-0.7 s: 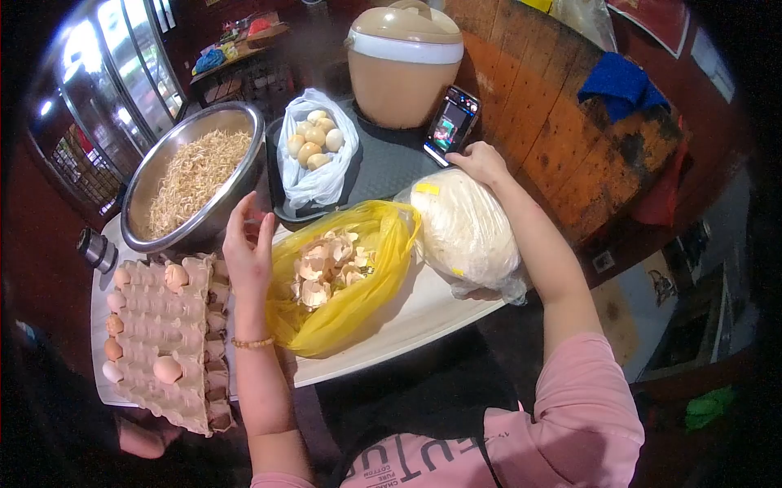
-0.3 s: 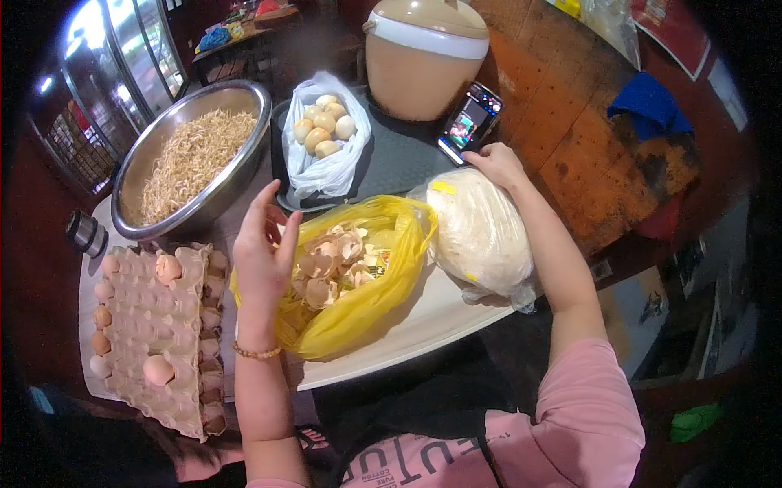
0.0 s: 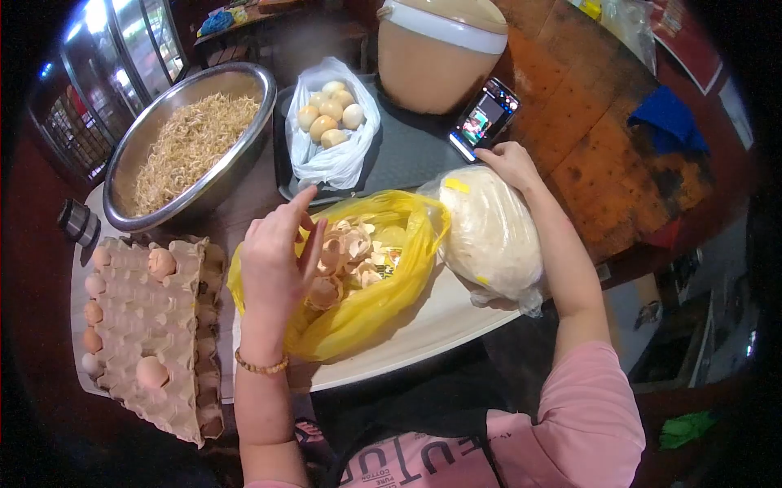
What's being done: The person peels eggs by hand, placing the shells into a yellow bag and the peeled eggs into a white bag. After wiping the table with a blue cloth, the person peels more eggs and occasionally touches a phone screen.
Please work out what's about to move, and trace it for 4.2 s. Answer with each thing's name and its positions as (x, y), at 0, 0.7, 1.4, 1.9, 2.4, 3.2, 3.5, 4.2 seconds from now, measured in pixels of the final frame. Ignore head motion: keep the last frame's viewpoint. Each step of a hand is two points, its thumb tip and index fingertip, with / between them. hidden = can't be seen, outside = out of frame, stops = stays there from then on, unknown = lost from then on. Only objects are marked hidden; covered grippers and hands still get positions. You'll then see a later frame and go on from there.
left hand: (317, 221)/(314, 186) (336, 233)/(330, 212) (335, 237)/(329, 217) (335, 240)/(326, 222) (336, 238)/(325, 224) (338, 242)/(329, 224) stops
right hand: (477, 150)/(492, 156) (476, 150)/(491, 157) (477, 150)/(492, 157) (477, 150)/(493, 157) (478, 149)/(493, 157) (488, 136)/(511, 148) (490, 134)/(502, 134) (477, 137)/(485, 113)

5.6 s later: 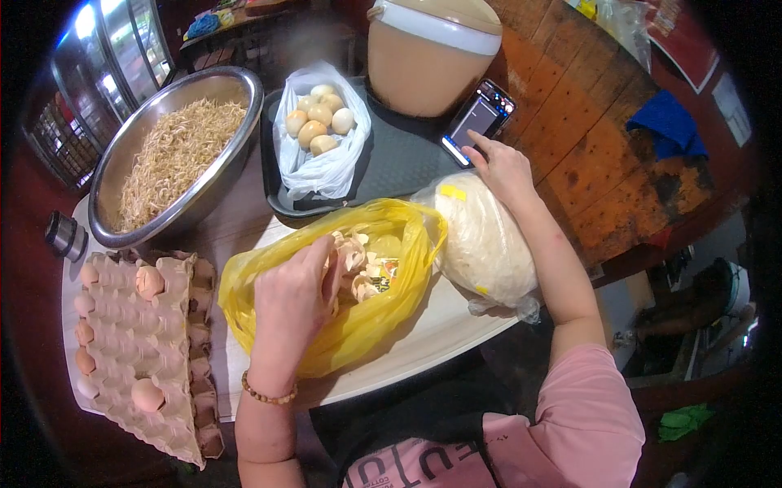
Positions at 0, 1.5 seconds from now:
right hand: (466, 147)/(473, 132) (471, 145)/(482, 118)

